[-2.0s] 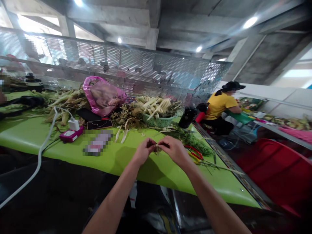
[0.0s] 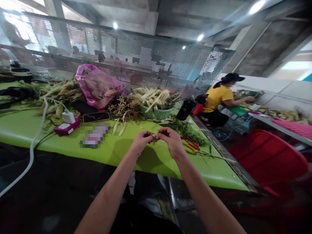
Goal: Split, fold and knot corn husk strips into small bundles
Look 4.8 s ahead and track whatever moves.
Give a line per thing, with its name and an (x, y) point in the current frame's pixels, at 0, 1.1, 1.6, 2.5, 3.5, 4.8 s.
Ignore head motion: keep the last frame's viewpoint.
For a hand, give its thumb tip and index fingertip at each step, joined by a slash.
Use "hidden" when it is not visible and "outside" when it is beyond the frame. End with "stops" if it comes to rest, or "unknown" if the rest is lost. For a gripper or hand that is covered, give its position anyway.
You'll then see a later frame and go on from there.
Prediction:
left hand: (157, 135)/(154, 137) (158, 137)/(155, 137) (153, 134)/(151, 135) (153, 133)/(148, 133) (153, 132)/(151, 132) (149, 135)/(150, 133)

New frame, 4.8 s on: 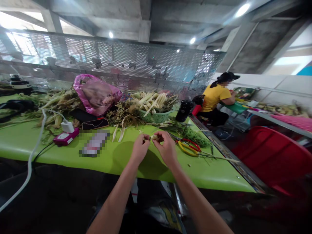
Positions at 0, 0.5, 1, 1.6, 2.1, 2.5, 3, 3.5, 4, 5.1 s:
small corn husk bundle: (152, 138) (154, 137) (156, 138) (157, 142) (152, 138) (150, 136) (148, 138) (154, 139) stops
left hand: (149, 140)/(149, 138) (153, 139)/(157, 136) (152, 141)/(157, 139) (154, 143)/(157, 146) (151, 138)/(153, 141) (149, 136)/(150, 139) (147, 138)/(148, 138) (152, 142)/(156, 140) (155, 138)/(155, 141) (158, 140)/(158, 143)
right hand: (155, 140)/(155, 135) (155, 140)/(154, 135) (158, 140)/(157, 132) (158, 137)/(158, 138) (161, 132)/(162, 128) (151, 139)/(153, 142) (154, 142)/(156, 146) (157, 136)/(158, 138) (159, 134)/(160, 137) (157, 132)/(156, 129)

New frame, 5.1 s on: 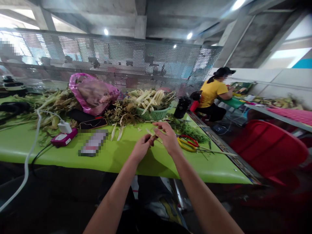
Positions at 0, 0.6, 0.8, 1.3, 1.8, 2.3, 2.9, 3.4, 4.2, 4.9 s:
small corn husk bundle: (153, 136) (148, 132) (149, 131) (147, 132) (146, 132) (149, 135) (148, 135) (153, 135) (152, 137) (151, 139)
left hand: (156, 137)/(156, 140) (147, 133)/(150, 132) (149, 134)/(150, 132) (150, 135)/(150, 134) (146, 133)/(147, 132) (148, 134)/(150, 135) (148, 134)/(147, 135) (154, 136)/(155, 139) (154, 140)/(155, 144) (156, 139)/(155, 140)
right hand: (156, 129)/(155, 127) (155, 137)/(157, 138) (152, 136)/(154, 136) (149, 140)/(149, 142) (151, 139)/(150, 138) (153, 135)/(154, 137) (153, 132)/(154, 135) (154, 133)/(154, 132) (153, 133)/(154, 130) (149, 134)/(149, 136)

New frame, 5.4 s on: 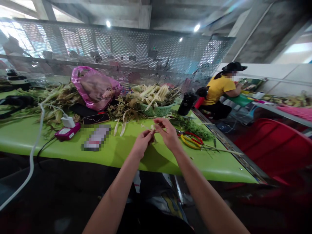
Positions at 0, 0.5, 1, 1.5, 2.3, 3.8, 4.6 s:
left hand: (155, 131)/(156, 135) (154, 130)/(154, 132) (153, 130)/(152, 132) (155, 132)/(154, 133) (158, 134)/(156, 135) (153, 131)/(150, 132) (155, 136)/(155, 135)
right hand: (156, 126)/(154, 123) (159, 129)/(159, 131) (160, 130)/(160, 130) (156, 133)/(157, 135) (160, 132)/(160, 133) (154, 137)/(155, 132) (156, 134)/(157, 137)

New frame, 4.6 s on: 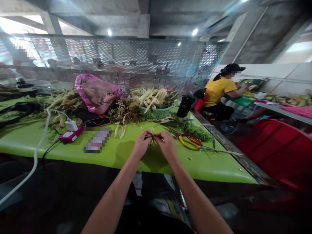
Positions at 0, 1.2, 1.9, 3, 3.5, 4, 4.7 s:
left hand: (153, 137)/(153, 137) (149, 133)/(147, 132) (155, 137)/(155, 137) stops

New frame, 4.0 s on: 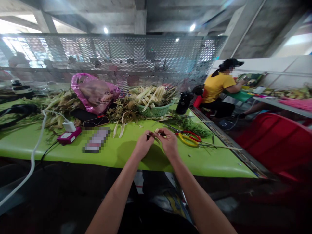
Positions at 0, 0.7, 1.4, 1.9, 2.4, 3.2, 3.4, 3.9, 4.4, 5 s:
small corn husk bundle: (156, 135) (154, 133) (160, 133) (159, 133) (158, 134) (159, 135) (159, 136) (155, 136) (151, 132) (147, 132)
left hand: (154, 137)/(155, 137) (154, 134)/(154, 136) (159, 139)/(157, 137) (157, 136)/(159, 140) (157, 138)/(157, 141) (156, 143)/(158, 144) (156, 145)/(158, 147) (152, 137)/(151, 133) (151, 129)/(147, 129) (148, 128)/(147, 130)
right hand: (155, 133)/(156, 132) (155, 132)/(155, 133) (162, 128)/(163, 131) (160, 129)/(161, 132) (159, 130)/(159, 132) (162, 129)/(161, 132) (161, 130)/(161, 132) (158, 131)/(157, 132) (159, 131)/(160, 130) (151, 135)/(149, 134)

